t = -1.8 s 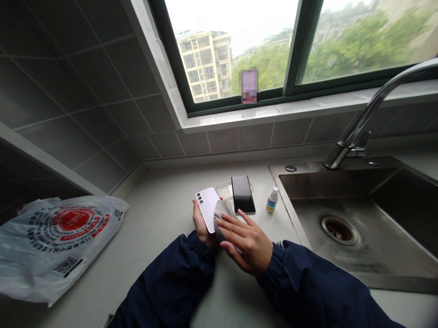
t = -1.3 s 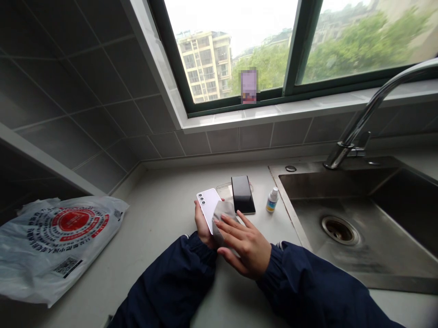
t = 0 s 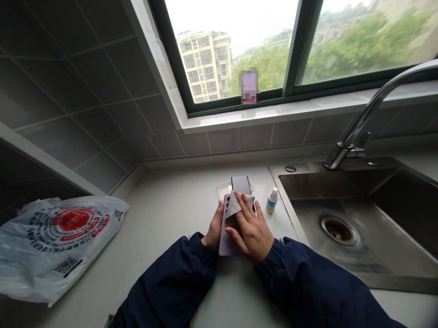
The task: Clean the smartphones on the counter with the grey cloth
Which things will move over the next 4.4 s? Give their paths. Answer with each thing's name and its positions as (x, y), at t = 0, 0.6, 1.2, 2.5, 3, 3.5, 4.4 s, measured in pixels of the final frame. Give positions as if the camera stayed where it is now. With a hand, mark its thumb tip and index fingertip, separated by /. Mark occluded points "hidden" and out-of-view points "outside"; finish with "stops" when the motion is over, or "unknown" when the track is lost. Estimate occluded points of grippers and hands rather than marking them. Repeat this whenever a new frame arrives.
pale pink smartphone: (231, 225) (221, 211) (232, 225) (214, 210) (229, 221) (233, 230) (231, 227)
grey cleaning cloth: (239, 206) (227, 214) (236, 208) (225, 215) (237, 206) (237, 205) (233, 207)
left hand: (223, 200)/(242, 195) (208, 196)/(228, 198) (226, 202)/(246, 200) (202, 197)/(222, 194) (219, 199)/(240, 195) (228, 202)/(246, 198) (223, 202)/(243, 200)
right hand: (228, 228)/(231, 199) (220, 249)/(219, 236) (225, 234)/(226, 204) (220, 245)/(219, 232) (227, 229)/(230, 201) (228, 228)/(234, 198) (223, 237)/(223, 207)

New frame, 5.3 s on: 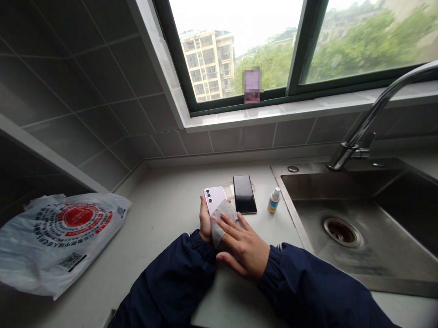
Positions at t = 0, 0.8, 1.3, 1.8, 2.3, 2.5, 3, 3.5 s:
pale pink smartphone: (218, 210) (210, 207) (210, 208) (227, 217) (235, 229) (234, 227) (220, 209) (229, 219)
grey cleaning cloth: (224, 219) (226, 222) (227, 221) (232, 209) (237, 203) (235, 205) (225, 218) (232, 208)
left hand: (203, 196)/(227, 200) (194, 197)/(218, 196) (195, 198)/(219, 197) (216, 199)/(237, 200) (227, 203)/(246, 197) (225, 202)/(244, 196) (207, 196)/(224, 196) (218, 201)/(241, 201)
right hand: (218, 256)/(214, 232) (223, 243)/(216, 225) (222, 244)/(217, 228) (220, 244)/(222, 213) (226, 231)/(230, 200) (224, 234)/(226, 203) (216, 251)/(216, 226) (220, 243)/(221, 210)

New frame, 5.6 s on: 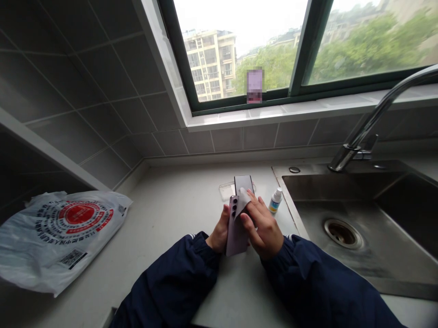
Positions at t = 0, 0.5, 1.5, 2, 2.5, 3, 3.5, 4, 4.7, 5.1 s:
pale pink smartphone: (237, 226) (220, 204) (233, 217) (230, 215) (221, 207) (237, 224) (233, 213) (221, 202) (217, 201) (215, 204)
grey cleaning cloth: (243, 201) (227, 216) (238, 204) (234, 208) (227, 217) (237, 204) (235, 205) (229, 215) (228, 214) (227, 218)
left hand: (228, 204)/(251, 203) (205, 194)/(230, 196) (221, 197)/(245, 195) (217, 196)/(241, 196) (205, 194)/(230, 197) (227, 201)/(248, 197) (224, 198)/(244, 199) (211, 194)/(226, 196) (204, 193)/(222, 194) (200, 194)/(223, 194)
right hand: (243, 216)/(241, 194) (218, 258)/(217, 233) (229, 228)/(230, 206) (228, 233)/(227, 212) (220, 248)/(220, 234) (227, 233)/(230, 202) (231, 232)/(230, 203) (234, 230)/(224, 220) (232, 232)/(223, 218) (225, 243)/(219, 226)

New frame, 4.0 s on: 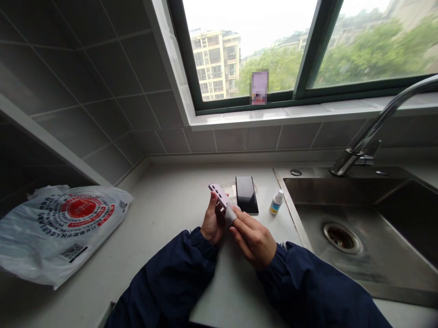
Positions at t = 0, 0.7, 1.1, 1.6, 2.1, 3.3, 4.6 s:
pale pink smartphone: (222, 201) (218, 200) (216, 203) (226, 209) (231, 214) (236, 228) (237, 227)
grey cleaning cloth: (231, 215) (229, 213) (228, 218) (233, 209) (234, 206) (241, 206) (239, 205)
left hand: (212, 193)/(227, 196) (206, 191)/(224, 194) (201, 193)/(225, 194) (212, 193)/(239, 194) (220, 195)/(243, 194) (235, 203)/(252, 201) (234, 205)/(250, 199)
right hand: (235, 230)/(226, 219) (232, 232)/(225, 217) (225, 243)/(219, 225) (230, 234)/(227, 210) (233, 229)/(232, 203) (240, 222)/(236, 199) (232, 228)/(237, 199)

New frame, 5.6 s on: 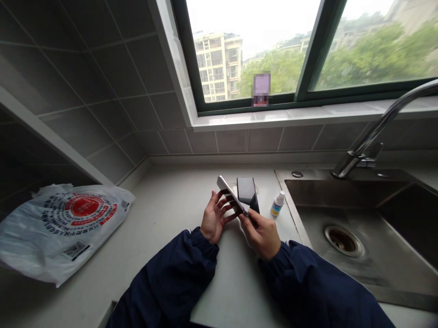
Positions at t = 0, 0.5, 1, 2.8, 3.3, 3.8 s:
grey cleaning cloth: (247, 225) (248, 228) (245, 226) (234, 247) (234, 246) (246, 232)
left hand: (215, 191)/(227, 191) (218, 192)/(224, 186) (211, 190)/(216, 184) (234, 205)/(211, 183) unknown
right hand: (241, 216)/(237, 210) (244, 210)/(238, 206) (245, 209)/(240, 208) (231, 227)/(232, 236) (231, 227)/(232, 236) (241, 214)/(240, 212)

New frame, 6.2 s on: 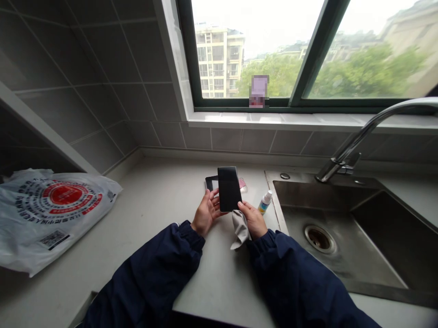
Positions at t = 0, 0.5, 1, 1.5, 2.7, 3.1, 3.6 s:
black smartphone: (229, 189) (215, 200) (211, 201) (214, 203) (218, 211) stops
grey cleaning cloth: (240, 230) (231, 241) (232, 218) (238, 204) (228, 201) (228, 203) (231, 204)
left hand: (210, 188)/(223, 188) (201, 189)/(225, 192) (200, 187)/(221, 190) (207, 189)/(226, 194) (213, 195)/(231, 195) (214, 196)/(232, 195) (216, 198)/(233, 196)
right hand: (238, 202)/(234, 202) (225, 213)/(222, 214) (236, 203)/(237, 201) (252, 198)/(251, 189) (225, 231)/(214, 215) (229, 236)/(218, 218) (223, 237)/(219, 216)

